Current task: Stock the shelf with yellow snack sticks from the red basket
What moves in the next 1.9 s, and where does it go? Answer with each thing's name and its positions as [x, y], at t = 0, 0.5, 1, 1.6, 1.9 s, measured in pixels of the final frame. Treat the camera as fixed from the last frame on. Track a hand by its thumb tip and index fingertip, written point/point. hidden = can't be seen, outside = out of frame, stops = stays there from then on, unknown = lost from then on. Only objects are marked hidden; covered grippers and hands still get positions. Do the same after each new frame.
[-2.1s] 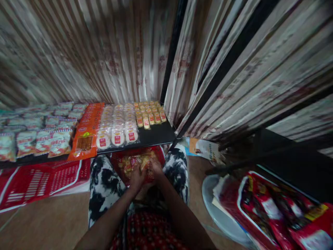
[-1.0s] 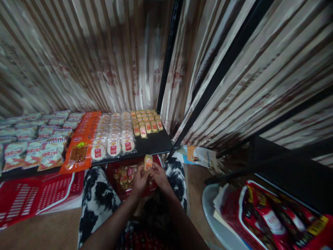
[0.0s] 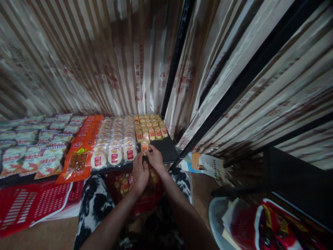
yellow snack stick pack with red label: [145, 147] [140, 141] stops
left hand: [144, 163]/[144, 153] [143, 159]/[142, 147] [145, 157]/[142, 145] [146, 156]/[143, 146] [145, 157]/[144, 146]

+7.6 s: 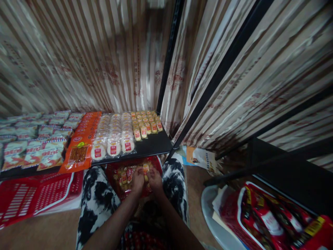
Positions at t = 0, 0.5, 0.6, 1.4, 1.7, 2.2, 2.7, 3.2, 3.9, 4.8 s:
yellow snack stick pack with red label: [146, 171] [150, 165] [151, 161] [153, 146] [154, 143] [153, 139] [153, 133] [151, 131] stops
left hand: [142, 170]/[144, 169] [145, 165]/[147, 163] [146, 163]/[148, 160] [148, 153]/[151, 149] [149, 150]/[152, 146] [150, 147]/[153, 142] [151, 142]/[153, 136] [151, 140]/[152, 134] [151, 140]/[151, 135] [150, 146]/[153, 141]
right hand: [148, 172]/[148, 169] [152, 166]/[151, 162] [153, 163]/[152, 159] [155, 150]/[154, 146] [155, 148]/[155, 144] [155, 144]/[154, 141] [155, 137]/[154, 134] [153, 135]/[152, 132] [153, 135]/[152, 132] [154, 139]/[153, 135]

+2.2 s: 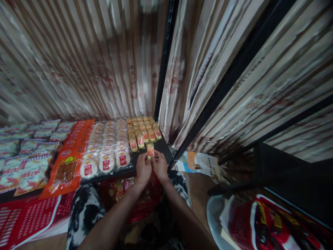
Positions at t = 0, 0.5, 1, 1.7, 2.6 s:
yellow snack stick pack with red label: [150, 150] [150, 143] [148, 140] stops
left hand: [147, 160]/[150, 154] [148, 154]/[150, 146] [148, 151]/[149, 144] [148, 151]/[149, 145] [148, 159]/[151, 152]
right hand: [153, 156]/[152, 151] [153, 148]/[152, 143] [151, 145]/[150, 141] [151, 145]/[150, 140] [152, 150]/[151, 145]

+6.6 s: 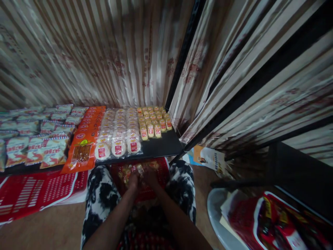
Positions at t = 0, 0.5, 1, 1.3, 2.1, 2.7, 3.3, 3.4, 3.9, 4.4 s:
yellow snack stick pack with red label: [140, 170] [144, 172] [148, 170] [148, 170] [153, 169] [158, 161] [164, 149] [165, 147] [167, 143] [169, 136]
right hand: [145, 173]/[141, 171] [148, 175]/[145, 170] [151, 173]/[149, 170] [154, 172]/[150, 169] [156, 173]/[155, 168] [161, 166]/[160, 162] [168, 153]/[167, 149] [168, 151]/[168, 148] [169, 147]/[169, 142] [168, 143]/[171, 135]

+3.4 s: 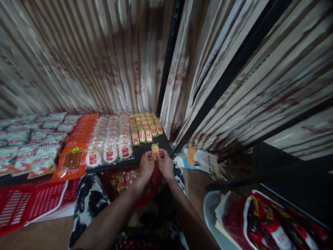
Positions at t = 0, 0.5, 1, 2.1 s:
yellow snack stick pack with red label: [155, 151] [157, 147] [159, 140] [156, 134]
left hand: [152, 157]/[153, 153] [154, 153]/[156, 149] [157, 148]/[158, 143] [157, 139]/[157, 137]
right hand: [158, 154]/[158, 151] [159, 151]/[159, 146] [159, 146]/[161, 139] [159, 140]/[159, 132]

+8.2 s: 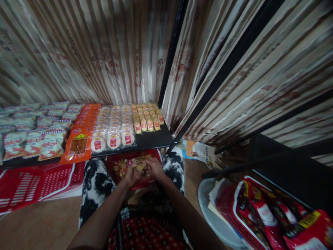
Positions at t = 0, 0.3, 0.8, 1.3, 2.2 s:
yellow snack stick pack with red label: [140, 167] [141, 167] [142, 163] [149, 153] [161, 134]
left hand: [139, 166]/[143, 163] [139, 165]/[143, 162] [137, 158]/[147, 162] [145, 153]/[151, 158] [160, 141]/[161, 137]
right hand: [148, 166]/[142, 163] [146, 168]/[142, 164] [148, 164]/[145, 162] [153, 158]/[151, 152] [162, 140]/[163, 135]

